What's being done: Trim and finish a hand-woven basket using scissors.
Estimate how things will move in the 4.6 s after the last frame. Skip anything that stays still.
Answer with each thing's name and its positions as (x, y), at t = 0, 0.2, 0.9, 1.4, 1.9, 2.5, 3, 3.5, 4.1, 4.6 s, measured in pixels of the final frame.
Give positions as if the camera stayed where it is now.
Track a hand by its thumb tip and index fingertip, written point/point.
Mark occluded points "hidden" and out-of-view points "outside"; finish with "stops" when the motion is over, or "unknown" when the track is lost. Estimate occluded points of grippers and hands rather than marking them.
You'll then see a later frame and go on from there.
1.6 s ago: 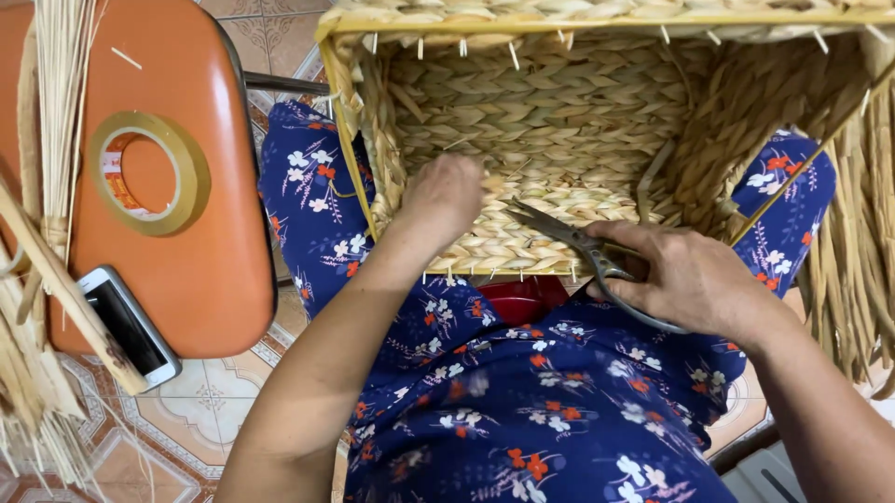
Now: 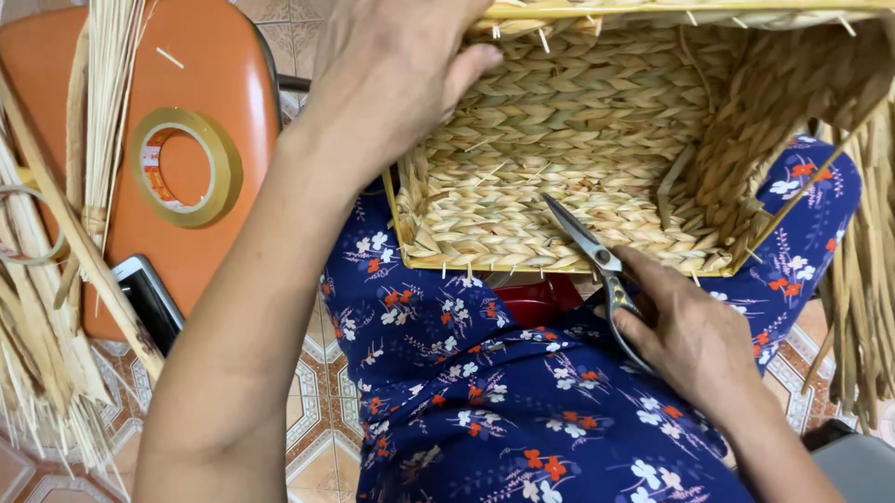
woven rectangular basket: (601, 126) (614, 126) (644, 133) (577, 90) (613, 101) (684, 137) (604, 161) (579, 172) (561, 155) (577, 159)
metal scissors: (607, 265) (644, 279) (780, 160) (823, 189) (802, 187) outside (861, 101) (894, 146) (822, 316) (754, 291)
left hand: (488, 63)/(476, 16) (491, 47)/outside (505, 160)/(478, 71) (688, 212)/(700, 112) (672, 93)/outside (457, 223)/(446, 161) (444, 270)/(427, 225) (443, 253)/(424, 206) (650, 277)/(633, 264) (654, 285)/(632, 278)
right hand: (611, 313)/(627, 246) (630, 330)/(663, 267) (730, 209)/(803, 165) (774, 208)/(825, 174) (760, 214)/(806, 172) (843, 170)/outside (786, 142)/(889, 75) (831, 172)/outside (878, 390)/(839, 290) (772, 325)/(750, 276)

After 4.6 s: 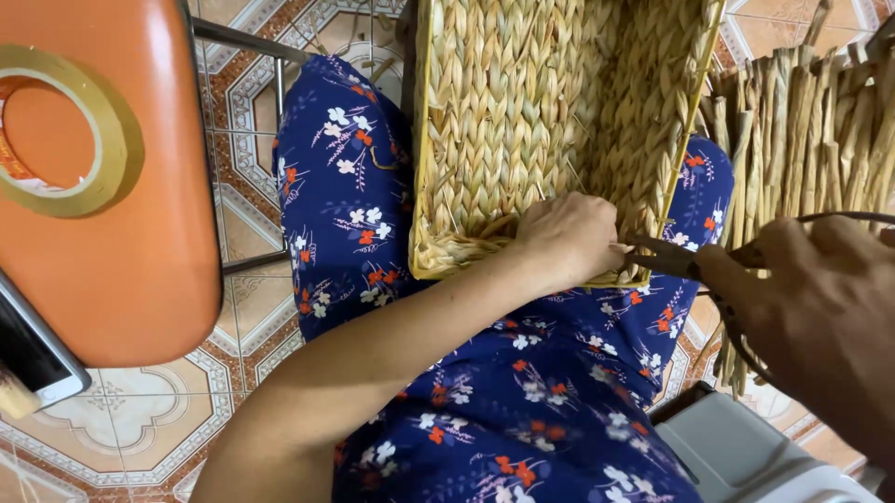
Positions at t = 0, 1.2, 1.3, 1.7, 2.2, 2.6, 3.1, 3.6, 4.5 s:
woven rectangular basket: (557, 133) (557, 147) (555, 146) (560, 147) (558, 158) (558, 157) (561, 143) (589, 145) (576, 111)
metal scissors: (713, 268) (701, 319) (701, 318) (712, 331) (688, 348) (691, 340) (676, 324) (678, 248) (676, 237)
left hand: (617, 261)/(597, 254) (593, 245)/(577, 249) (592, 266)/(590, 263) (596, 271)/(585, 270) (579, 243)/(566, 252) (592, 269)/(580, 271) (570, 163)/(587, 143) (454, 86)/outside (563, 241)/(631, 219)
right hand: (726, 298)/(711, 255) (706, 382)/(710, 304) (697, 382)/(702, 306) (724, 394)/(727, 323) (713, 398)/(688, 339) (699, 404)/(694, 319) (710, 370)/(690, 318) (639, 279)/(685, 233) (644, 251)/(697, 206)

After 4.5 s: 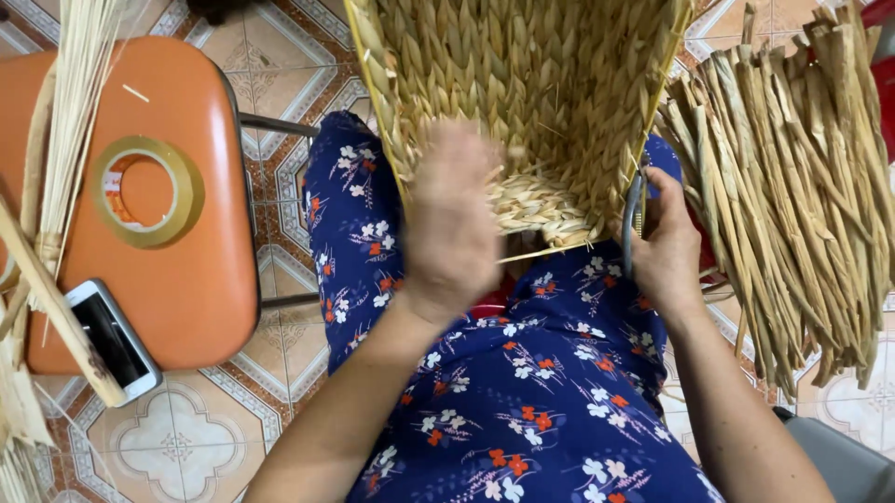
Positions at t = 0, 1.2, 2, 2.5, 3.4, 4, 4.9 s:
woven rectangular basket: (517, 119) (507, 121) (510, 125) (510, 115) (496, 120) (516, 125) (510, 123)
metal scissors: (636, 203) (665, 230) (576, 260) (574, 256) (575, 255) (576, 259) (564, 258)
left hand: (478, 192)/(484, 145) (537, 196)/(531, 199) (533, 197)/(526, 199) (485, 164)/(493, 145) (498, 208)/(493, 205) (484, 205)/(488, 195) (509, 263)/(507, 234)
right hand: (611, 221)/(646, 171) (635, 265)/(681, 212) (577, 293)/(585, 235) (579, 293)/(583, 244) (580, 294)/(586, 245) (589, 298)/(583, 238) (577, 294)/(574, 237)

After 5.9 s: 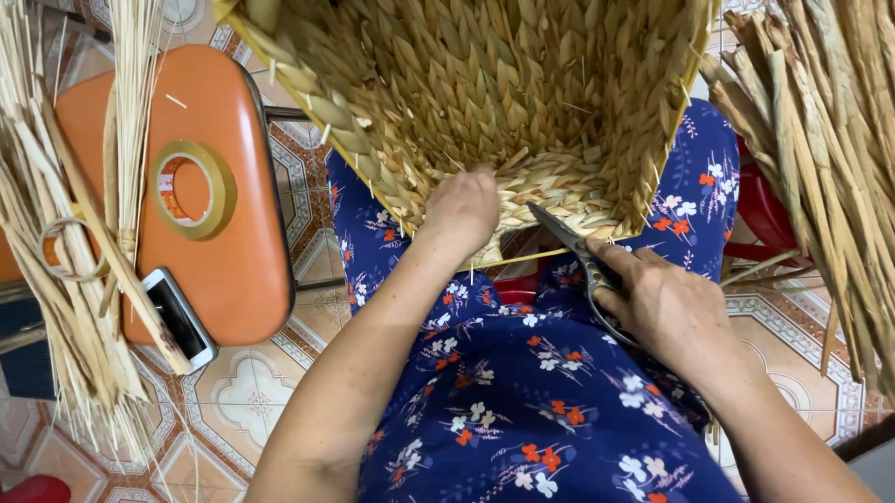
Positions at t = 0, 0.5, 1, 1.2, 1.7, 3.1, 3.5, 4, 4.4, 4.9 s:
woven rectangular basket: (496, 112) (508, 114) (498, 112) (496, 111) (511, 108) (513, 99) (513, 97) (510, 91) (508, 85) (502, 73)
metal scissors: (587, 254) (582, 252) (565, 256) (550, 251) (548, 251) (510, 244) (515, 244) (521, 244) (572, 210) (725, 71)
left hand: (483, 189)/(481, 189) (492, 201)/(487, 193) (475, 193)/(473, 186) (478, 194)/(474, 191) (474, 170)/(487, 138) (476, 178)/(474, 168) (475, 178)/(472, 166) unknown
right hand: (597, 296)/(596, 239) (597, 294)/(594, 239) (574, 296)/(573, 235) (555, 284)/(555, 224) (560, 282)/(556, 230) (518, 265)/(518, 223) (523, 268)/(520, 225) (534, 277)/(529, 225) (577, 245)/(585, 191) (719, 139)/(759, 56)

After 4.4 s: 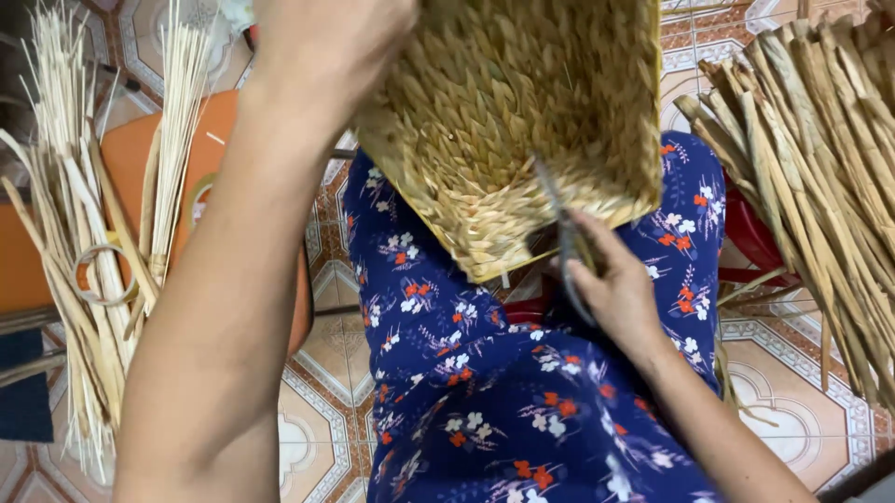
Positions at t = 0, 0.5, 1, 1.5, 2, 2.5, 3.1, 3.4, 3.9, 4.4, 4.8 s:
woven rectangular basket: (507, 120) (504, 107) (523, 132) (521, 126) (546, 138) (560, 143) (562, 142) (565, 142) (566, 143) (545, 141) (546, 138)
metal scissors: (566, 231) (691, 109) (692, 129) (707, 142) (688, 263) (641, 234) (640, 228) (638, 230) (617, 223) (746, 299) (701, 276)
right hand: (571, 263)/(577, 213) (691, 165)/(717, 97) (698, 182)/(720, 111) (704, 199)/(729, 132) (697, 320)/(707, 248) (629, 262)/(662, 213) (637, 254)/(651, 209) (648, 268)/(656, 213) (621, 249)/(630, 209) (757, 350)/(761, 284) (709, 316)/(710, 265)

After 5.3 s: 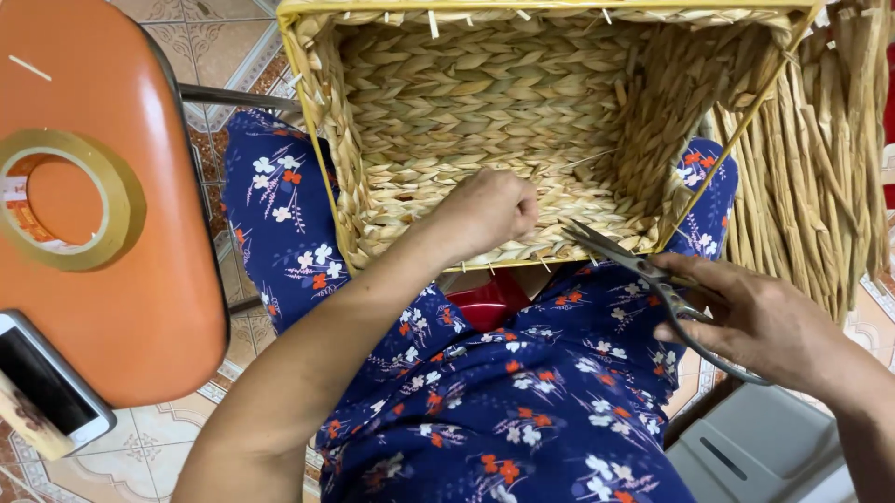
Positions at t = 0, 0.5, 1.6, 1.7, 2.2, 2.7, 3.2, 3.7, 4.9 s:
metal scissors: (654, 279) (627, 270) (640, 259) (618, 263) (600, 256) (597, 238) (596, 234) (581, 232) (571, 235)
left hand: (531, 226)/(527, 226) (556, 195)/(546, 201) (499, 210)/(497, 203) (509, 203)/(502, 199) (472, 154)/(477, 159) (489, 190)/(488, 195) (488, 186)/(487, 189) (465, 162)/(473, 173) (480, 198)/(482, 207)
right hand: (659, 331)/(664, 268) (649, 315)/(632, 253) (635, 300)/(641, 245) (627, 309)/(627, 245) (615, 298)/(602, 239) (599, 290)/(615, 226) (595, 288)/(607, 221) (595, 256)/(584, 221) (580, 262)/(565, 217)

